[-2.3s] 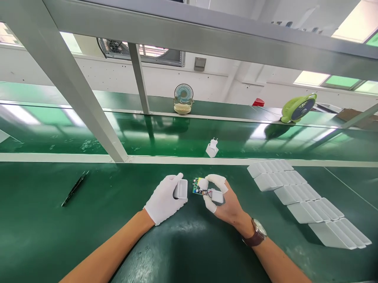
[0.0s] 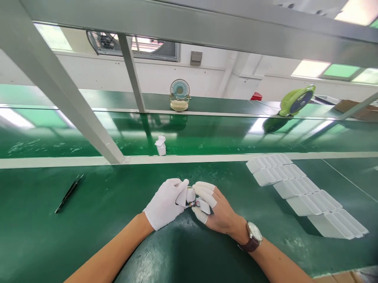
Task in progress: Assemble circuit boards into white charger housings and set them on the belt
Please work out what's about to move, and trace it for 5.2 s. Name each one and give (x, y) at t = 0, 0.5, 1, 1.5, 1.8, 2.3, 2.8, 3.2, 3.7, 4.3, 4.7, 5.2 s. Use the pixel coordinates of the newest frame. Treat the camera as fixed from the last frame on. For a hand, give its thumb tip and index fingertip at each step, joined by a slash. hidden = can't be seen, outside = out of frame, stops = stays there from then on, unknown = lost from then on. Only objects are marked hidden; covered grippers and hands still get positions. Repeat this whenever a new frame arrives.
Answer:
white charger housing: (183, 197) (185, 194) (183, 193) (185, 195) (185, 195) (186, 194) (186, 194) (184, 193) (185, 191) stops
circuit board with white plug cap: (191, 196) (183, 192) (176, 189) (181, 190) (180, 191) (181, 188) (180, 187) (179, 187) (179, 186) (182, 184) stops
left hand: (183, 198)/(190, 184) (180, 193)/(182, 179) (181, 192)/(181, 181) (184, 195)/(184, 179) (186, 197)/(187, 183) (189, 193)/(187, 178) (186, 191)/(184, 184) (185, 206)/(183, 201) (176, 189)/(178, 183) (176, 183)/(169, 187) (184, 195)/(184, 196) (183, 196)/(184, 195)
right hand: (198, 207)/(194, 190) (191, 208)/(194, 184) (194, 200)/(189, 191) (196, 204)/(188, 195) (196, 204)/(187, 197) (195, 204)/(185, 197) (196, 198)/(188, 196) (192, 193)/(185, 189) (194, 196)/(189, 196) (195, 197)/(190, 198) (202, 201)/(199, 207) (199, 201)/(197, 210)

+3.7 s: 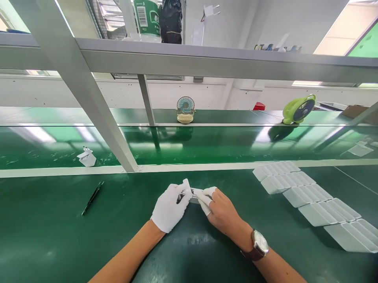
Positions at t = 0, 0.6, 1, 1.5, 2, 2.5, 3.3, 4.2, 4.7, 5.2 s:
left hand: (187, 193)/(189, 189) (186, 189)/(180, 192) (195, 200)/(195, 201) (193, 201)/(195, 200) (193, 200)/(194, 199) (192, 201)/(194, 197) (193, 199)/(197, 195) (191, 200)/(193, 205) (192, 199)/(195, 198) (190, 201)/(197, 202)
right hand: (204, 201)/(200, 201) (205, 202)/(201, 203) (211, 206)/(209, 213) (209, 207)/(208, 215) (208, 206)/(204, 211) (206, 205)/(204, 213) (204, 205)/(204, 212) (205, 204)/(204, 214) (205, 205)/(201, 208) (204, 195)/(199, 191)

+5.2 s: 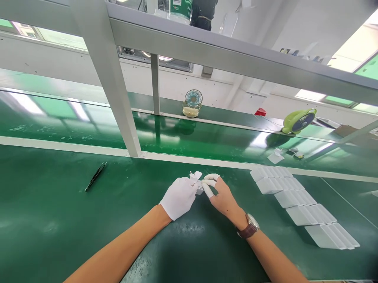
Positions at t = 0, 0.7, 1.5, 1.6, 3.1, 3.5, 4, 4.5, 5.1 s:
circuit board with white plug cap: (298, 156) (298, 156) (298, 156) (298, 156) (298, 156) (298, 156) (298, 156) (298, 156) (229, 144)
left hand: (193, 190)/(199, 192) (192, 191)/(198, 193) (192, 192)/(202, 191) (192, 192)/(203, 191) (191, 188)/(197, 190) (192, 188)/(199, 189) (193, 186)/(197, 182) (179, 170)/(180, 171) (183, 172)/(184, 179)
right hand: (206, 186)/(202, 182) (203, 182)/(199, 184) (205, 183)/(200, 183) (205, 184)/(199, 183) (203, 182)/(197, 178) (206, 180)/(199, 178) (214, 174)/(211, 167) (229, 158)/(232, 152) (228, 148)/(232, 144)

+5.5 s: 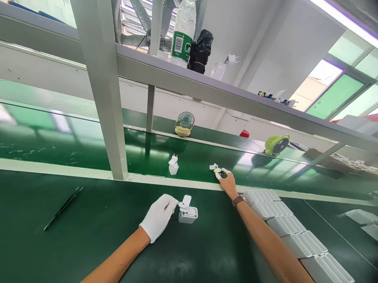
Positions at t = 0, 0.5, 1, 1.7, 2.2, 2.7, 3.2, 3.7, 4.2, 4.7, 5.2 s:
circuit board with white plug cap: (187, 208) (187, 206) (184, 208) (186, 207) (186, 206) (187, 207) (184, 206) (190, 203) (187, 208) (188, 205) (197, 200)
circuit board with white plug cap: (219, 173) (231, 214) stops
left hand: (175, 199)/(174, 209) (183, 211)/(184, 198) (183, 213)/(181, 209) (183, 213)/(185, 207) (184, 213)/(185, 208) (185, 211)/(186, 207) (185, 212)/(186, 208) (188, 231)/(190, 203) (193, 232)/(193, 211) (195, 235)/(196, 207) (190, 228)/(192, 205)
right hand: (218, 174)/(222, 169) (230, 219)/(233, 207) (199, 213)/(192, 207) (196, 212)/(189, 209) (202, 208)/(199, 211) (199, 215)/(193, 208) (193, 224)/(186, 213) (201, 214)/(193, 207) (199, 215)/(190, 212) (200, 216)/(192, 211) (199, 218)/(197, 206)

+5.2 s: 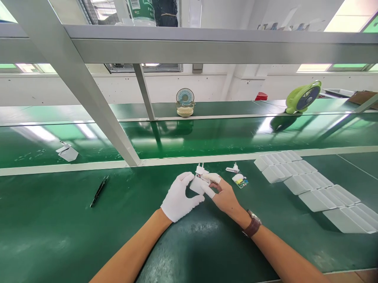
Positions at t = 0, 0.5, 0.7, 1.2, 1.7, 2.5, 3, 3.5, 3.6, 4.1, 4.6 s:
white charger housing: (198, 186) (184, 199) (182, 189) (185, 195) (193, 193) (193, 188) (194, 190) (193, 188) (192, 186) (191, 185) (194, 182)
circuit board with white plug cap: (201, 172) (187, 185) (187, 175) (187, 182) (193, 178) (190, 176) (190, 175) (191, 175) (190, 175) (195, 174) (199, 174)
left hand: (198, 195)/(196, 177) (181, 179)/(185, 172) (178, 179)/(183, 172) (181, 180)/(186, 173) (188, 184)/(188, 174) (202, 201)/(197, 176) (205, 199)/(209, 192) (203, 198)/(205, 189) (201, 199)/(201, 182) (200, 198)/(194, 176) (198, 195)/(196, 187)
right hand: (204, 187)/(201, 177) (201, 192)/(193, 184) (203, 185)/(197, 177) (200, 190)/(194, 181) (201, 186)/(196, 177) (201, 187)/(192, 190) (203, 187)/(194, 189) (202, 188)/(194, 188) (202, 189)/(194, 187) (202, 190)/(194, 187) (201, 193)/(199, 183)

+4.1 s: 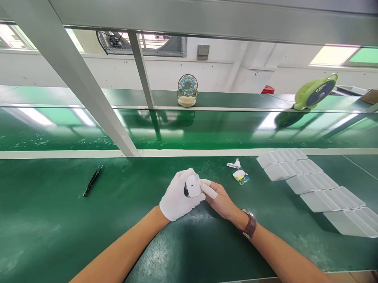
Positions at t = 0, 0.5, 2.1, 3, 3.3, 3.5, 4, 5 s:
white charger housing: (193, 186) (196, 182) (279, 142) stops
circuit board with white plug cap: (197, 172) (202, 171) (226, 130) stops
circuit board with white plug cap: (241, 177) (241, 177) (241, 177) (241, 177) (241, 177) (241, 177) (241, 177) (209, 178)
white charger housing: (275, 173) (275, 173) (275, 173) (275, 170) (235, 157) (187, 156) (182, 174) (182, 176)
left hand: (199, 194)/(193, 170) (196, 190)/(195, 182) (206, 145)/(202, 142) (293, 188)/(298, 186) (248, 171)/(248, 166) (197, 168)/(196, 163) (184, 181)/(182, 169) (186, 185)/(177, 162)
right hand: (201, 186)/(193, 182) (199, 189)/(198, 178) (199, 194)/(199, 185) (205, 192)/(202, 188) (201, 192)/(201, 186) (199, 192)/(201, 185) (218, 171)/(217, 163) (216, 186)/(213, 180)

